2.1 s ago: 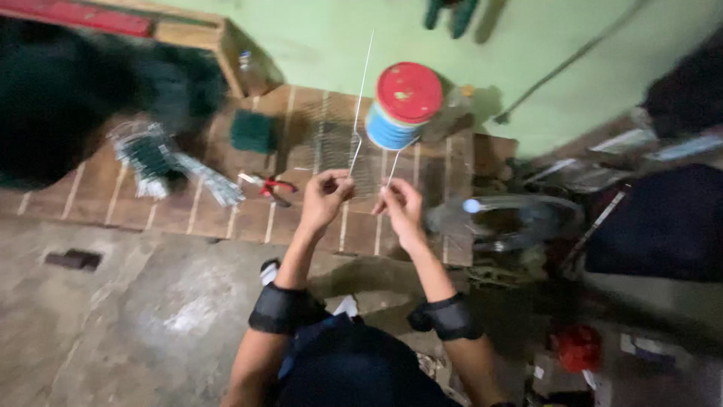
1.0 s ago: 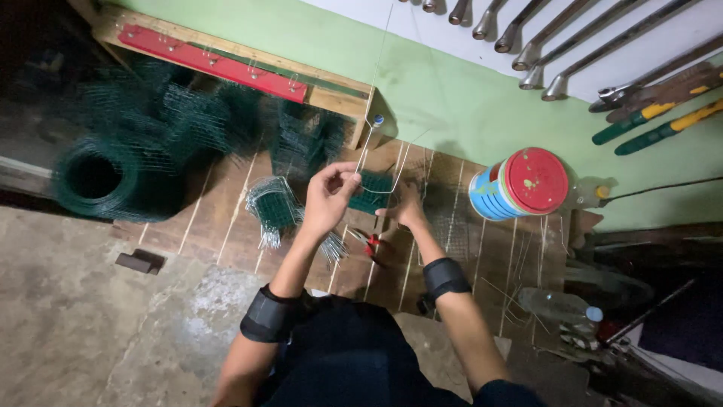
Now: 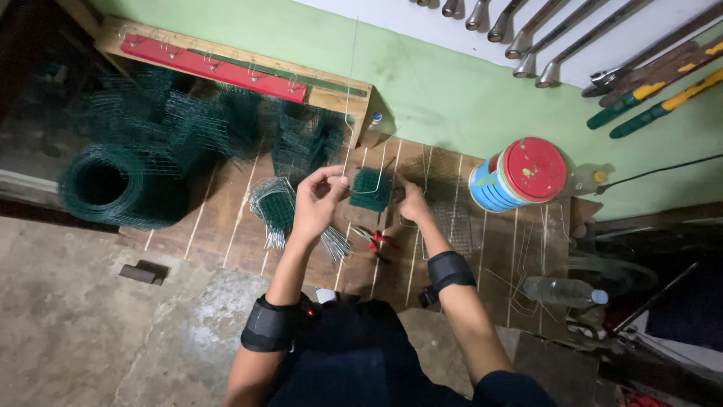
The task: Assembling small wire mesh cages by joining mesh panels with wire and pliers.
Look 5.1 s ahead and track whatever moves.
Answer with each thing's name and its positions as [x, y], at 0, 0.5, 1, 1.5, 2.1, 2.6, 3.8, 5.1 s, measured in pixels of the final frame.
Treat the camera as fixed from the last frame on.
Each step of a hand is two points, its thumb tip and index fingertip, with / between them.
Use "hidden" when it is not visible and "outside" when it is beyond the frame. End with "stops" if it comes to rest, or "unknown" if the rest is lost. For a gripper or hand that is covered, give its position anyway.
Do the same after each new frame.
bent silver wire frame: [347, 156] [347, 153] [352, 148] [362, 128] [368, 136] [390, 151] [402, 153] [397, 154]
small green wire mesh panel: hidden hidden hidden [411, 179] [452, 164] [438, 164] [421, 165] [410, 166]
left hand: [345, 179]/[346, 170] [345, 178]/[347, 168] [348, 172]/[350, 164] [355, 154]/[357, 145] [363, 163]/[365, 154] [377, 173]/[382, 161] [423, 189]/[369, 134] [410, 187]/[397, 142]
right hand: [390, 207]/[395, 170] [390, 203]/[394, 171] [384, 199]/[388, 172] [406, 176]/[403, 165] [487, 173]/[481, 163] [437, 180]/[469, 155] [435, 175]/[453, 160] [446, 172]/[441, 163]

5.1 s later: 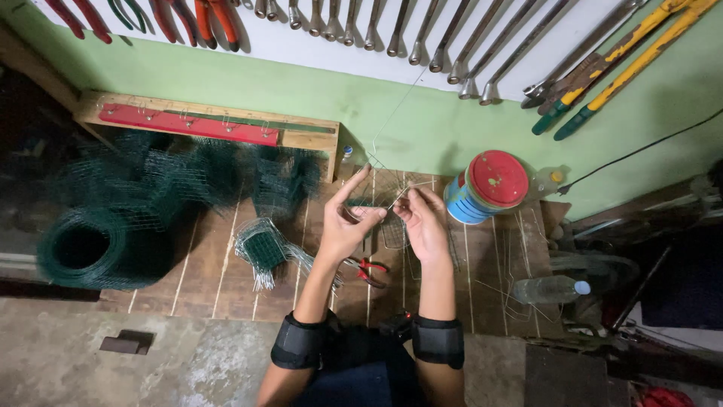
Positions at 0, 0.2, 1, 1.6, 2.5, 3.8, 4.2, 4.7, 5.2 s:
bent silver wire frame: [367, 181] [366, 181] [372, 184] [377, 187] [380, 183] [351, 171] stops
small green wire mesh panel: [380, 191] [377, 190] [378, 196] [383, 196] [385, 197] [359, 186] [360, 190] stops
red-handled pliers: [365, 269] [365, 269] [365, 269] [365, 269] [365, 269] [363, 269] [359, 270] [378, 274] [403, 215]
left hand: [381, 211]/[365, 170] [378, 211]/[364, 168] [381, 224]/[375, 177] [385, 226]/[379, 179] [385, 225]/[381, 183] [358, 215]/[345, 173] [360, 220]/[346, 177] [360, 220]/[345, 177] [362, 223]/[351, 182]
right hand: [414, 194]/[409, 185] [414, 196]/[411, 187] [418, 213]/[415, 201] [420, 204]/[428, 200] [421, 205]/[439, 197] [366, 289]/[368, 274] [360, 278]/[360, 262] [375, 273]/[370, 273] [405, 220]/[402, 210]

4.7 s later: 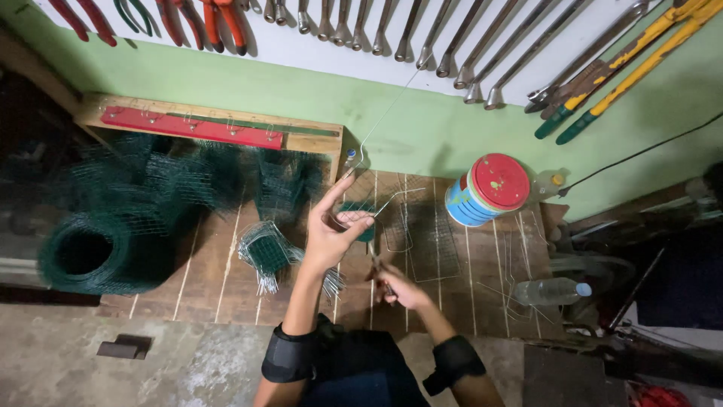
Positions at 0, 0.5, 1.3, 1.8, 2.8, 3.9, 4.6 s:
bent silver wire frame: [360, 173] [364, 174] [364, 174] [364, 178] [373, 193] [401, 198] [402, 195]
small green wire mesh panel: [367, 190] [370, 192] [370, 194] [371, 198] [382, 209] [404, 208] [406, 207]
red-handled pliers: [381, 275] [410, 215] [407, 215] [409, 217] [425, 219] [417, 221] [427, 222]
left hand: [367, 220]/[352, 177] [369, 223]/[358, 183] [368, 223]/[356, 181] [371, 226]/[360, 182] [373, 240]/[381, 194] [387, 231]/[389, 213] [389, 229]/[388, 213]
right hand: [377, 274]/[372, 273] [411, 221]/[408, 211] [410, 223]/[415, 210] [408, 222]/[409, 212] [415, 217]/[422, 206] [421, 227]/[409, 227] [430, 230]/[419, 232]

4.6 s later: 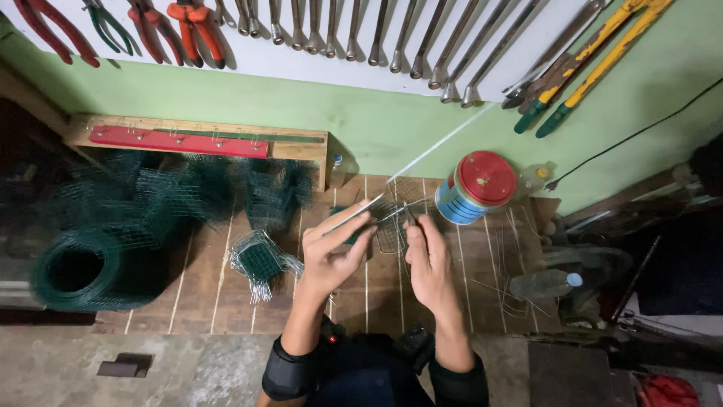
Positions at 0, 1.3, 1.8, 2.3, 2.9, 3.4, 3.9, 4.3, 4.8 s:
bent silver wire frame: [382, 194] [363, 185] [364, 183] [363, 178] [367, 188] [371, 191] [378, 192] [371, 190] [384, 184]
small green wire mesh panel: [386, 206] [374, 206] [373, 206] [372, 201] [377, 210] [380, 211] [388, 211] [382, 208] [396, 205]
red-handled pliers: [410, 219] [432, 219] [430, 213] [407, 233] [405, 244] [406, 246] [412, 238] [417, 223] [443, 223]
left hand: [372, 229]/[368, 212] [374, 238]/[356, 189] [375, 238]/[358, 188] [371, 236]/[354, 185] [373, 243]/[362, 189] [376, 245]/[366, 190] [383, 247]/[377, 190] [383, 242]/[372, 186] [398, 238]/[376, 184]
right hand: [413, 227]/[404, 230] [420, 215]/[413, 208] [411, 216]/[409, 210] [417, 220]/[396, 222] [420, 231]/[390, 233] [419, 232]/[393, 239] [422, 232]/[410, 236] [418, 219]/[408, 218] [437, 215]/[428, 214]

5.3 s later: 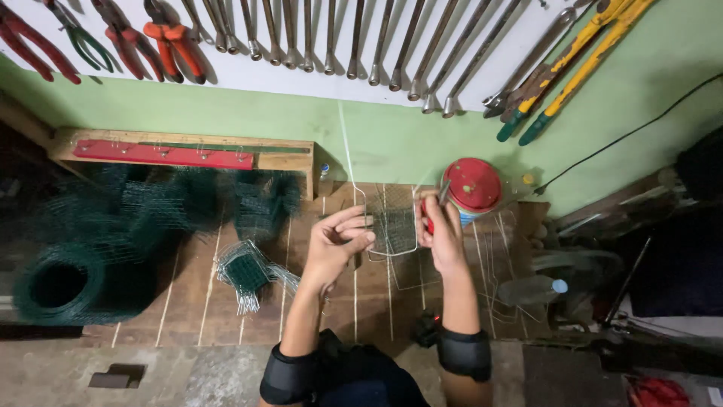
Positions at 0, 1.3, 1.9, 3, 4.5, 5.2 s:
bent silver wire frame: [366, 209] [365, 229] [367, 233] [369, 234] stops
small green wire mesh panel: [393, 225] [397, 206] [398, 208] [396, 207] [400, 210] [392, 205]
red-handled pliers: [436, 206] [437, 228] [441, 230] [439, 237] [444, 231] [443, 230]
left hand: [371, 238]/[366, 210] [388, 231]/[384, 221] [393, 230]/[389, 220] [395, 231]/[385, 212] [407, 234]/[397, 220] [398, 231]/[385, 212]
right hand: [431, 198]/[419, 202] [416, 228]/[426, 200] [416, 230]/[427, 203] [411, 237]/[429, 211] [420, 236]/[432, 222] [413, 230]/[436, 216]

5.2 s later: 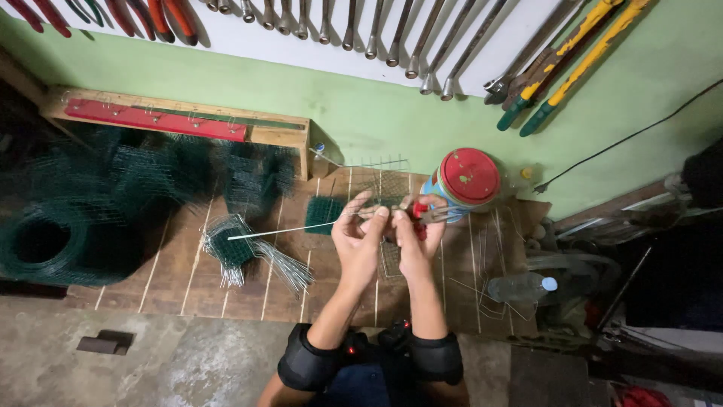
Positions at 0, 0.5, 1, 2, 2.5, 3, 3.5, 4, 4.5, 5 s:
bent silver wire frame: [356, 218] [331, 211] [316, 211] [307, 200] [312, 205] [302, 209] [307, 212] [309, 213] [310, 204] [319, 185]
small green wire mesh panel: [378, 187] [353, 174] [340, 171] [337, 169] [344, 186] [335, 192] [339, 184] [342, 177] [348, 187] [362, 174]
red-handled pliers: [429, 215] [378, 211] [366, 209] [368, 202] [359, 213] [352, 227] [359, 219] [360, 221] [388, 217] [404, 211]
left hand: [382, 213]/[371, 193] [353, 201]/[338, 178] [340, 198]/[330, 179] [337, 197]/[329, 175] [342, 201]/[338, 197] [335, 200]/[330, 205] [337, 206]/[332, 194] [338, 208]/[332, 193] [345, 208]/[335, 186] [358, 200]/[341, 164]
right hand: [399, 214]/[422, 200] [376, 211]/[375, 201] [360, 200]/[361, 207] [357, 199]/[370, 187] [360, 212]/[345, 203] [358, 212]/[341, 219] [357, 215]/[347, 214] [356, 216]/[350, 215] [377, 217]/[382, 208] [397, 199]/[398, 190]

